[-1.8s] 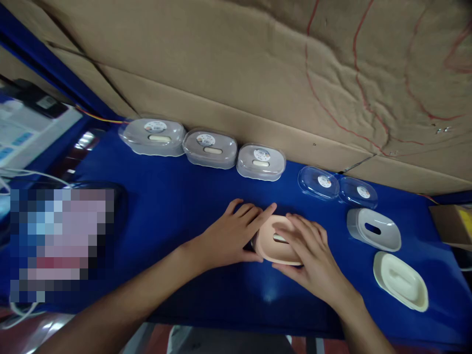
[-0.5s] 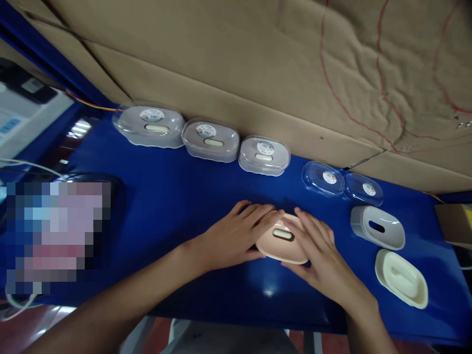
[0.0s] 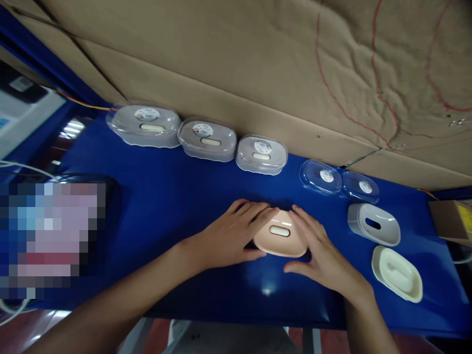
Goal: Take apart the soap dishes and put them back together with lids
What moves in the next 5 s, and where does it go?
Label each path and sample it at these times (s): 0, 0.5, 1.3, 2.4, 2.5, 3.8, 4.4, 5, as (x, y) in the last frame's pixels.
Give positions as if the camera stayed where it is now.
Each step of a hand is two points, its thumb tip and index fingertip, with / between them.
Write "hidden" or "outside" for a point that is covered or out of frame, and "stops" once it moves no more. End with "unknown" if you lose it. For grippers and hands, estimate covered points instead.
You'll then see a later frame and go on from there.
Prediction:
peach soap dish: (280, 234) (276, 221) (276, 227) (275, 228) (275, 228) (307, 196) (309, 171) (309, 171)
clear lid with sticker: (320, 177) (315, 184) (308, 195) (277, 225) (278, 225) (309, 192) (311, 166) (311, 166)
cream soap dish base: (397, 273) (397, 273) (397, 273) (397, 273) (397, 273) (397, 273) (397, 273) (363, 268)
left hand: (265, 251)/(281, 213) (259, 236)/(270, 203) (257, 239)/(274, 202) (258, 246)/(270, 200) (258, 246)/(269, 199) (260, 230)/(277, 204) (258, 230)/(276, 207) (260, 238)/(279, 209)
right hand: (284, 261)/(291, 213) (308, 211)/(319, 188) (305, 212)/(320, 190) (283, 250)/(286, 221) (283, 250)/(286, 221) (305, 221)/(302, 215) (327, 212)/(332, 193) (343, 273)/(343, 260)

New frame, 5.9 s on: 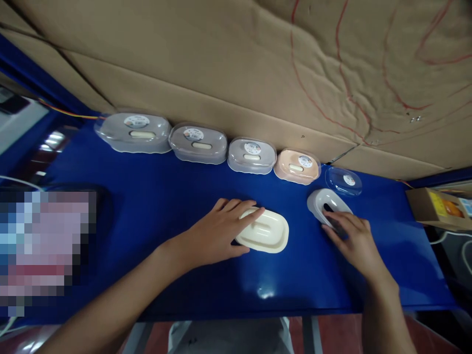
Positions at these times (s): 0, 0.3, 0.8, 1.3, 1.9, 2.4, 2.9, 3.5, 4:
clear lid with sticker: (344, 181) (344, 181) (344, 181) (344, 181) (344, 181) (344, 181) (342, 180) (325, 209) (280, 239)
grey slotted soap dish insert: (329, 207) (289, 213) (267, 222) (268, 225) (265, 219) (263, 217) (266, 218) (270, 226) (277, 238)
left hand: (246, 244)/(264, 212) (252, 244)/(265, 189) (254, 247)/(271, 201) (255, 249)/(269, 207) (253, 239)/(265, 200) (255, 239)/(263, 198) (252, 236)/(263, 199) (258, 249)/(270, 202) (278, 262)/(279, 209)
right hand: (326, 227)/(323, 213) (296, 237)/(286, 224) (273, 247)/(263, 237) (271, 248)/(261, 240) (273, 244)/(260, 237) (267, 244)/(255, 231) (327, 192)/(340, 176) (309, 221)/(322, 188) (271, 264)/(267, 231)

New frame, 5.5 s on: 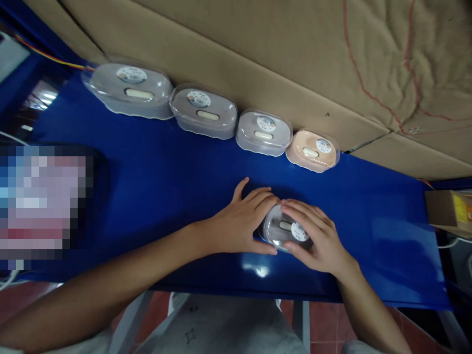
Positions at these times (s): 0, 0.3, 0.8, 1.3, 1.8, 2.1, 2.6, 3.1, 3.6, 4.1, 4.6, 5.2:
clear lid with sticker: (288, 227) (282, 230) (290, 220) (285, 203) (322, 195) (358, 182) (362, 174) (364, 175) (371, 174) stops
grey slotted soap dish insert: (285, 229) (282, 232) (287, 223) (281, 206) (317, 198) (354, 185) (357, 175) (358, 176) (367, 178) stops
clear lid with sticker: (129, 85) (129, 85) (129, 85) (129, 85) (129, 85) (129, 85) (139, 87) (153, 136) (288, 228) (275, 229) (279, 229) (304, 194)
grey slotted soap dish insert: (132, 93) (132, 93) (132, 93) (132, 93) (132, 93) (132, 93) (143, 97) (156, 142) (284, 230) (270, 232) (273, 231) (265, 250)
left hand: (278, 255)/(283, 206) (276, 254)/(282, 207) (270, 244)/(277, 199) (267, 226)/(273, 176) (259, 210)/(272, 185) (252, 194)/(262, 181) (166, 114)/(150, 79) (167, 158)/(160, 129) (281, 244)/(288, 219) (264, 258)/(284, 211) (249, 258)/(269, 198) (235, 264)/(279, 218)
right hand: (282, 245)/(280, 207) (283, 232)/(279, 205) (318, 237)/(306, 199) (282, 231)/(299, 186) (325, 218)/(337, 182) (359, 199)/(379, 177) (360, 189)/(384, 174) (361, 188)/(393, 174) (286, 232)/(290, 198) (270, 252)/(270, 208) (282, 258)/(281, 218) (296, 215)/(305, 188)

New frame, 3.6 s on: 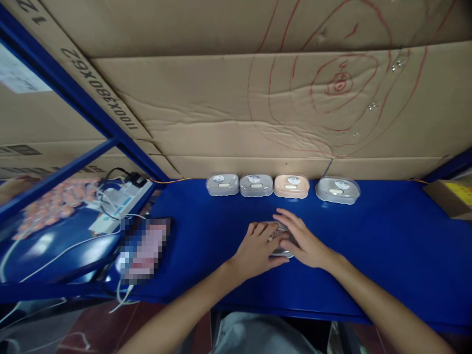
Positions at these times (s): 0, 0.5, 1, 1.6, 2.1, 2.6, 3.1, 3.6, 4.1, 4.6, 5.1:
clear lid with sticker: (281, 240) (273, 244) (277, 244) (288, 215) (284, 213) (280, 207) (265, 211) (203, 211) (190, 187) (210, 186) (224, 186)
grey slotted soap dish insert: (281, 244) (273, 249) (276, 249) (271, 265) (274, 261) (275, 260) (285, 266) (287, 265) (284, 264) (282, 264) (276, 249)
left hand: (287, 261)/(285, 237) (271, 271)/(274, 227) (263, 279)/(268, 224) (251, 283)/(275, 235) (257, 279)/(277, 235) (258, 277)/(278, 236) (271, 287)/(287, 246) (278, 288)/(290, 244) (278, 288)/(287, 244) (276, 287)/(287, 244) (271, 273)/(278, 226)
right hand: (280, 243)/(273, 216) (280, 272)/(268, 230) (286, 270)/(275, 233) (293, 233)/(291, 210) (291, 235)/(286, 210) (295, 223)/(288, 210) (291, 228)/(276, 216) (236, 216)/(214, 216) (206, 196)/(200, 189) (227, 196)/(221, 188) (249, 202)/(238, 187)

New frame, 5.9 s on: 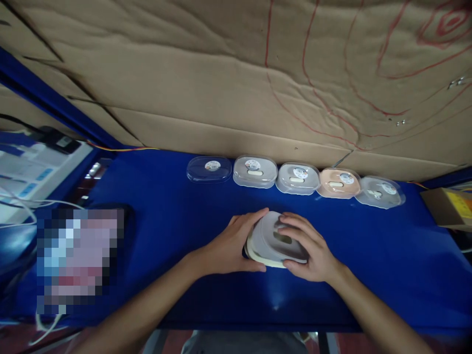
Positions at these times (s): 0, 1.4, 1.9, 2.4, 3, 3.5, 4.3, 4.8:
grey slotted soap dish insert: (279, 239) (202, 193) stops
cream soap dish base: (264, 259) (194, 232) (189, 232) stops
clear lid with sticker: (254, 168) (253, 169) (252, 183) (266, 192) (252, 171) stops
grey slotted soap dish insert: (254, 174) (253, 175) (251, 189) (264, 210) (272, 240) (264, 220) (269, 213) (272, 215)
left hand: (267, 274)/(267, 210) (189, 250)/(198, 239) (244, 221)/(252, 208) (250, 221)/(247, 198) (269, 263)/(263, 252) (261, 240)/(259, 233) (261, 237)/(246, 188) (262, 247)/(250, 195)
right hand: (282, 264)/(278, 232) (227, 188)/(224, 166) (260, 206)/(245, 172) (279, 217)/(264, 183) (249, 187)/(249, 163) (260, 225)/(242, 198) (277, 237)/(256, 201) (280, 239)/(266, 207)

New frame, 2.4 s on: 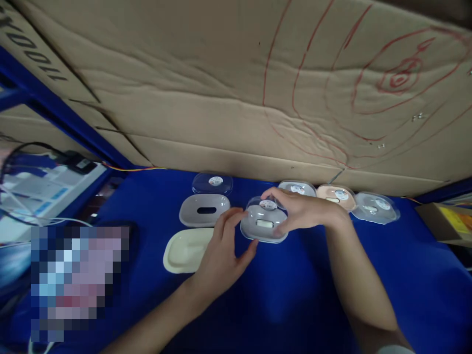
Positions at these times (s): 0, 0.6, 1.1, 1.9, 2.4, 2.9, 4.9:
clear lid with sticker: (265, 208) (253, 189) stops
grey slotted soap dish insert: (264, 226) (273, 257) (264, 237) (268, 229) (271, 231) (274, 211) (252, 216)
cream soap dish base: hidden hidden hidden hidden (269, 256) (263, 254) (257, 254)
grey soap dish with cream base: (296, 193) (296, 193) (296, 193) (296, 193) (296, 193) (296, 193) (295, 203)
left hand: (251, 237)/(248, 214) (270, 282)/(264, 270) (262, 257)/(259, 250) (261, 253)/(247, 206) (262, 264)/(250, 211) (247, 272)/(261, 235) (259, 260)/(268, 241)
right hand: (278, 233)/(263, 200) (250, 204)/(249, 181) (259, 241)/(242, 215) (276, 253)/(256, 217) (279, 255)/(265, 223) (275, 227)/(270, 206) (293, 209)/(287, 180)

